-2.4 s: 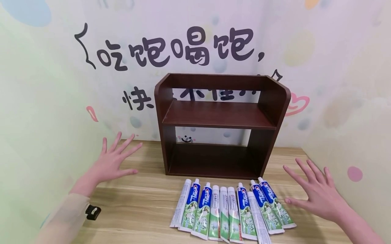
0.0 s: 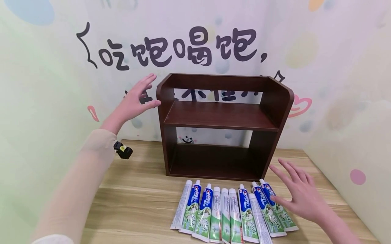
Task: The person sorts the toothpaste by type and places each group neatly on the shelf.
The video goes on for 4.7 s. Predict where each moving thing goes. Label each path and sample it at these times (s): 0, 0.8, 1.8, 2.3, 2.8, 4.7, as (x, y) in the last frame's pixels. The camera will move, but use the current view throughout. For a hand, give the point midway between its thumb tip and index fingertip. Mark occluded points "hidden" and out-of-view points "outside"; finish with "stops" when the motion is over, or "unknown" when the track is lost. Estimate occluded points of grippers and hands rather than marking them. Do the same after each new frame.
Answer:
right hand: (269, 182) (261, 185) (269, 189) (270, 195) (270, 198) unknown

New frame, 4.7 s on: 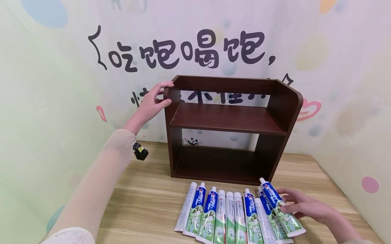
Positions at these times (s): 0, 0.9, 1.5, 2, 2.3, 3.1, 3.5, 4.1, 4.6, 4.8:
blue and green Crest toothpaste tube: hidden (242, 186) (229, 164) (226, 140) (225, 126) (213, 99) (206, 92) (197, 95) (190, 101) (187, 103)

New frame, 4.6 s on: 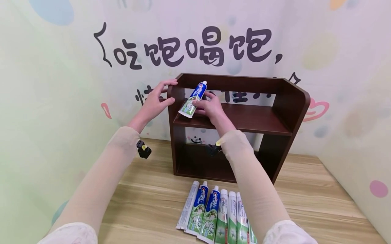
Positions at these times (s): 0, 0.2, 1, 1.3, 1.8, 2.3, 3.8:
blue and green Crest toothpaste tube: (194, 100) (191, 101) (186, 106) (183, 108) stops
right hand: (198, 96) (195, 97) (190, 102) (186, 105) (186, 108) (186, 111) (186, 113)

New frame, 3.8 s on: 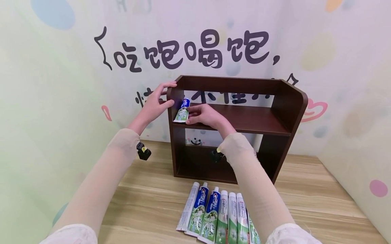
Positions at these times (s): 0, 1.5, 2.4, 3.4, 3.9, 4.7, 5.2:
right hand: (185, 114) (184, 115) (198, 107) (229, 126) (240, 146) (259, 173) (265, 181)

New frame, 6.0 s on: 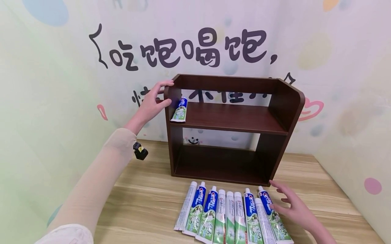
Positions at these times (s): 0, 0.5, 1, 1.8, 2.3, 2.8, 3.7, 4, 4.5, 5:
blue and green Crest toothpaste tube: (272, 215) (272, 215) (272, 215) (272, 215) (271, 216) (270, 215) (266, 202) (262, 195) (257, 190) (249, 185)
right hand: (268, 192) (269, 198) (267, 202) (265, 203) (265, 203) (266, 203) (263, 189) (259, 183) (254, 177) (248, 173)

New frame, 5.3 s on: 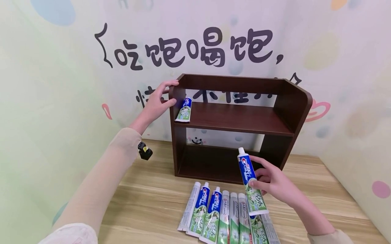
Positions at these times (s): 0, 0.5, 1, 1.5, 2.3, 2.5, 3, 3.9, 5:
blue and green Crest toothpaste tube: (250, 182) (242, 167) (232, 149) (224, 133) (217, 110) (215, 107) (211, 104) (211, 104) (209, 109)
right hand: (248, 168) (240, 155) (231, 136) (224, 121) (219, 100) (218, 97) (214, 92) (210, 97) (209, 103)

